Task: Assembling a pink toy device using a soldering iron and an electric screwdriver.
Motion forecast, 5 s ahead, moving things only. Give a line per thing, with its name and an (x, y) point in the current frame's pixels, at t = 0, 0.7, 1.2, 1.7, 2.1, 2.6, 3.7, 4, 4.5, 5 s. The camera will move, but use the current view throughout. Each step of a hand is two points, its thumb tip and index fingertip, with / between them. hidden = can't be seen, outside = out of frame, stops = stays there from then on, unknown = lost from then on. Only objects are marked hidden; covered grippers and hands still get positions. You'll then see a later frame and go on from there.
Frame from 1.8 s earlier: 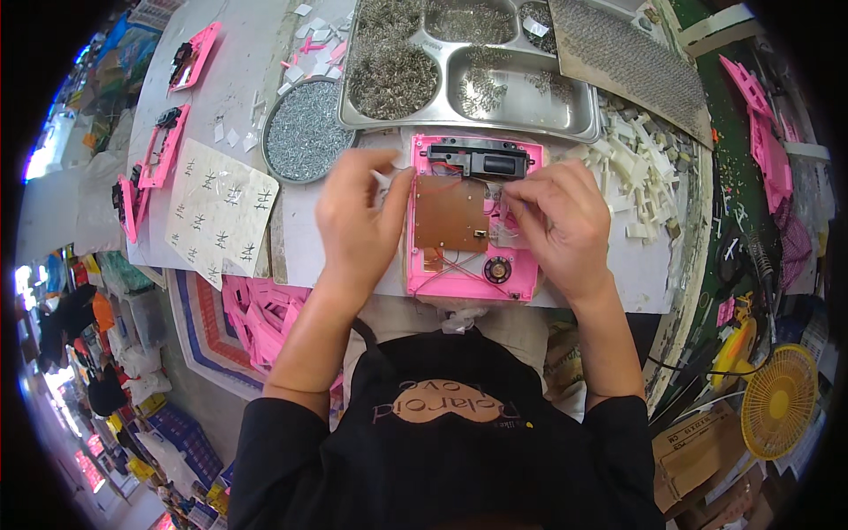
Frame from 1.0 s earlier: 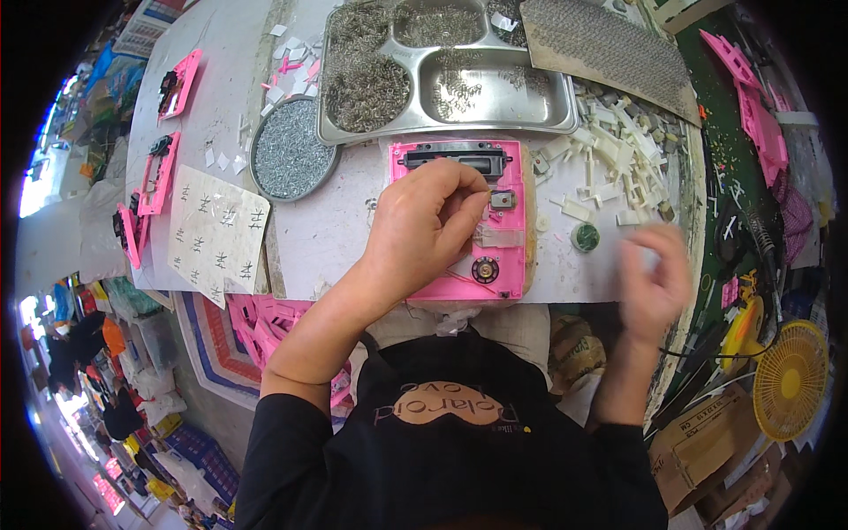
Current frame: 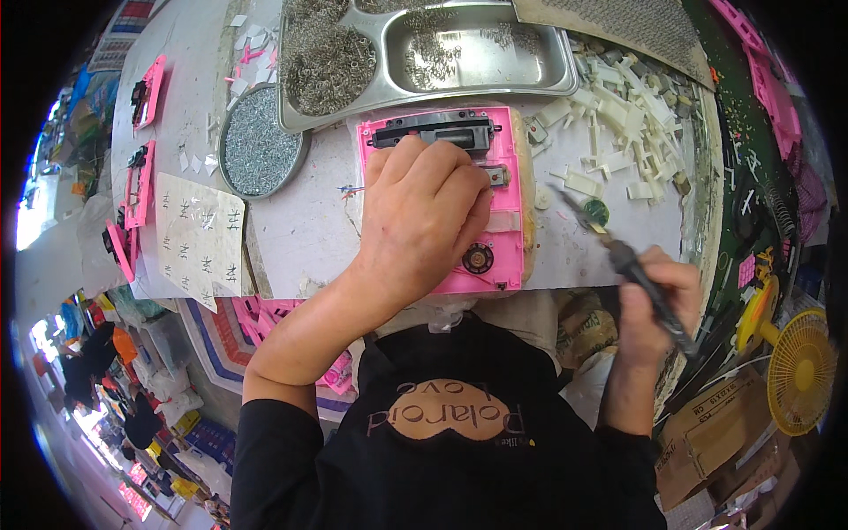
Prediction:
black soldering iron: (631, 269) (586, 263) (581, 275) (607, 271) (608, 259) (594, 249) (590, 262) (598, 259) (598, 259) (404, 99)
left hand: (479, 196)/(481, 182) (477, 194)/(482, 181) (476, 193)/(480, 181) (467, 193)/(477, 181) (467, 182)/(482, 166) (476, 183)/(487, 169) (479, 183)/(486, 170) (477, 188)/(490, 165) (381, 183)/(381, 170) (443, 157)/(437, 152)
right hand: (619, 283)/(648, 261) (578, 281)/(601, 258) (573, 286)/(597, 271) (591, 281)/(620, 265) (592, 274)/(620, 255) (576, 268)/(600, 249) (569, 269)/(593, 255) (579, 268)/(605, 251) (603, 259)/(630, 241) (475, 160)/(493, 75)

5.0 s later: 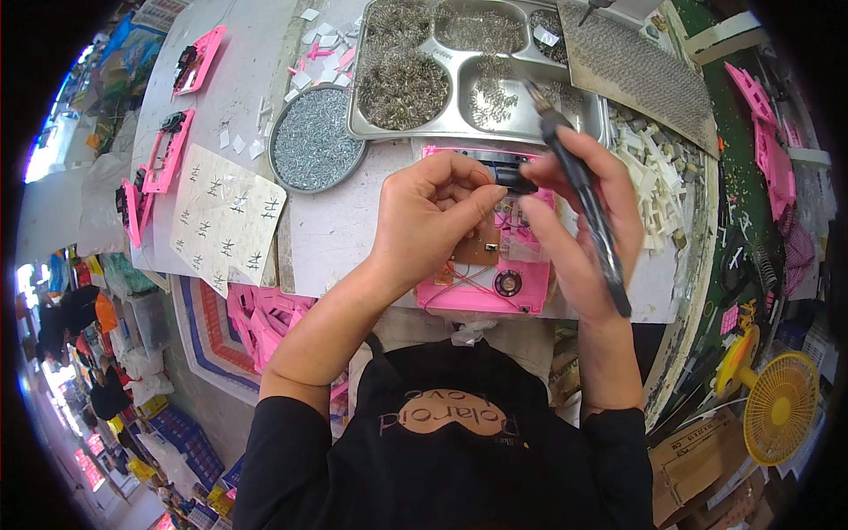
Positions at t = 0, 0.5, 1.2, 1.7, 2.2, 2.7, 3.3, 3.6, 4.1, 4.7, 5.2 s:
black soldering iron: (567, 159) (556, 158) (601, 258) (576, 267) (572, 265) (583, 266) (590, 264) (585, 264) stops
left hand: (495, 190)/(490, 185) (486, 194)/(477, 189) (482, 199)/(473, 192) (480, 197)/(470, 191) (480, 196)/(470, 192) (479, 197)/(471, 192) (476, 197)/(463, 192) (480, 195)/(467, 189) stops
right hand: (530, 199)/(558, 134) (514, 189)/(539, 126) (583, 269)/(605, 238) (559, 273)/(577, 249) (554, 268)/(570, 249) (570, 275)/(586, 256) (577, 274)/(594, 254) (572, 273)/(588, 254) (568, 261)/(576, 237) stops

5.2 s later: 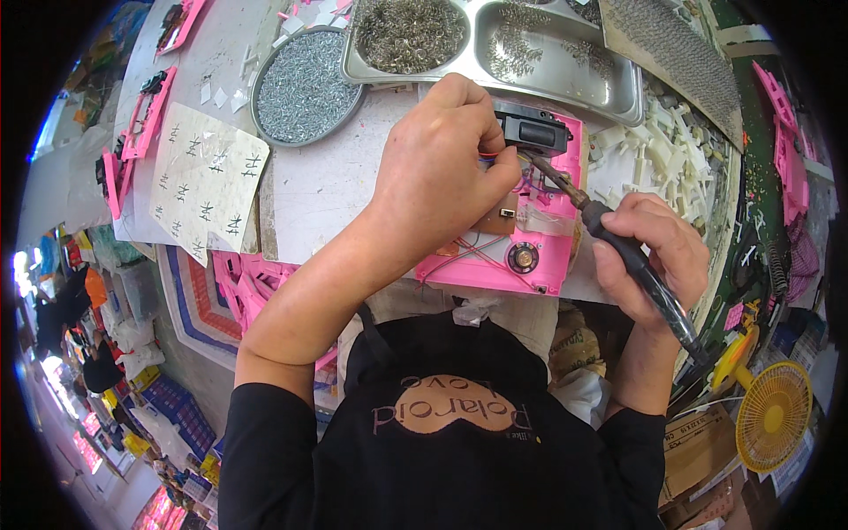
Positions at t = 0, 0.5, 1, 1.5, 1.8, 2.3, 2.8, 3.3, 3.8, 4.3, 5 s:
black soldering iron: (615, 238) (750, 329) (745, 313) (735, 293) (733, 285) (766, 331) (794, 432) (771, 377) (688, 327) (664, 306) (688, 328)
left hand: (500, 152)/(485, 147) (497, 150)/(482, 148) (494, 151)/(479, 146) (487, 150)/(479, 144) (481, 150)/(476, 143) (484, 189)/(535, 139) (526, 222)/(540, 211) (514, 224)/(525, 214) (510, 235)/(517, 226) stops
right hand: (595, 241)/(612, 216) (634, 272)/(662, 249) (637, 273)/(665, 250) (635, 274)/(663, 250) (635, 273)/(663, 251) (646, 274)/(676, 252) (655, 289)/(684, 269) (662, 304)/(672, 271) (628, 292)/(624, 270) (619, 286)/(615, 265) (632, 297)/(632, 267)

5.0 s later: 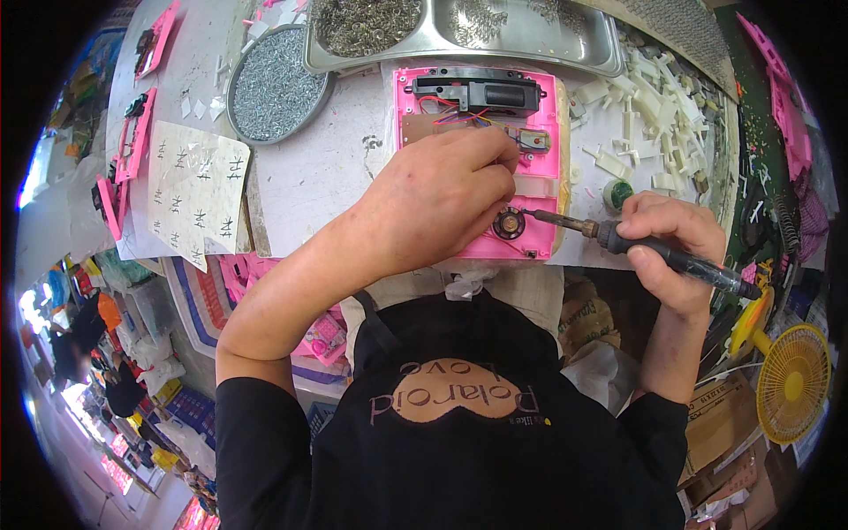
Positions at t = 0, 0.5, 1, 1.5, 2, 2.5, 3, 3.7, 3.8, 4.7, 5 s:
black soldering iron: (636, 245) (646, 244) (630, 239) (625, 237) (662, 281) (793, 320) (789, 267) stops
left hand: (495, 202)/(502, 190) (490, 208)/(500, 198) (486, 212)/(493, 203) (490, 219)/(501, 205) (487, 215)/(496, 203) (485, 213)/(490, 199) (448, 200)/(477, 172) (507, 176)/(532, 146) (508, 178)/(533, 147) (508, 173)/(525, 149) (492, 155)/(506, 130)
right hand: (633, 257)/(628, 225) (647, 263)/(644, 227) (619, 253)/(617, 226) (612, 251)/(611, 225) (645, 290)/(652, 255) (801, 321)/(800, 319) (730, 264)/(736, 239) (558, 145)/(566, 152) (562, 145)/(566, 153) (559, 140)/(571, 138) (555, 143)/(565, 147)

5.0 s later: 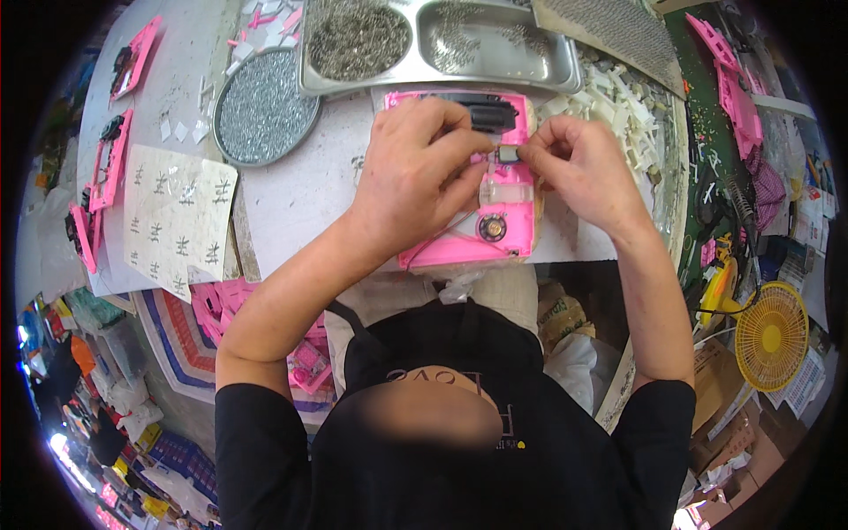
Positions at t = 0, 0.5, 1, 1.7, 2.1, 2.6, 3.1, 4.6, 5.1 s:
pink plastic back cover: (713, 42) (738, 53) (782, 91) (515, 138) (490, 176) (463, 178) stops
left hand: (472, 170)/(485, 147) (465, 173)/(471, 156) (503, 149)/(486, 121) (461, 174)/(460, 147) (442, 203)/(402, 121) (420, 221)/(386, 155) (296, 136)/(291, 125) (413, 124)/(389, 124) (270, 124)/(261, 124)
right hand: (525, 155)/(532, 158) (685, 50)/(687, 48) (783, 115)/(781, 110) (563, 186)/(581, 124) (526, 206)/(540, 156) (517, 191)/(513, 147) (528, 201)/(508, 155) (532, 94)/(529, 87) (298, 92)/(292, 82)

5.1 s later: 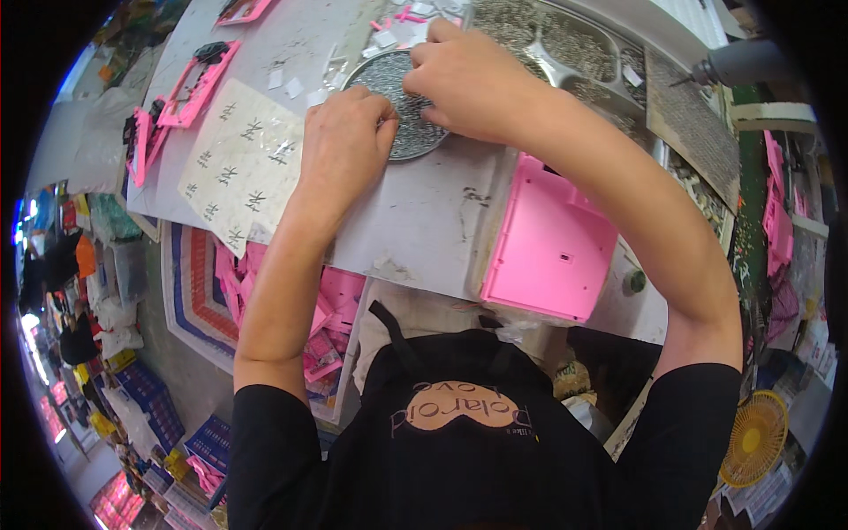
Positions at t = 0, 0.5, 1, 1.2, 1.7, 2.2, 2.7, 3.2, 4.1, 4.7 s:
grey electric screwdriver: (745, 61) hidden hidden hidden hidden hidden hidden (719, 59) (714, 383) (726, 370)
left hand: (389, 122)/(379, 119) (457, 135)/(439, 136) (579, 245)/(586, 238) (566, 239)/(577, 229) (389, 126)/(385, 116) (379, 110)/(369, 104) (388, 107)/(377, 96) (383, 90)/(371, 97) (539, 304)/(546, 300) (555, 278)/(570, 272)
right hand: (431, 105)/(427, 92) (425, 74)/(433, 68) (639, 260)/(636, 242) (603, 285)/(606, 262) (582, 291)/(581, 265) (586, 302)/(585, 278) (586, 315)/(587, 291) unknown

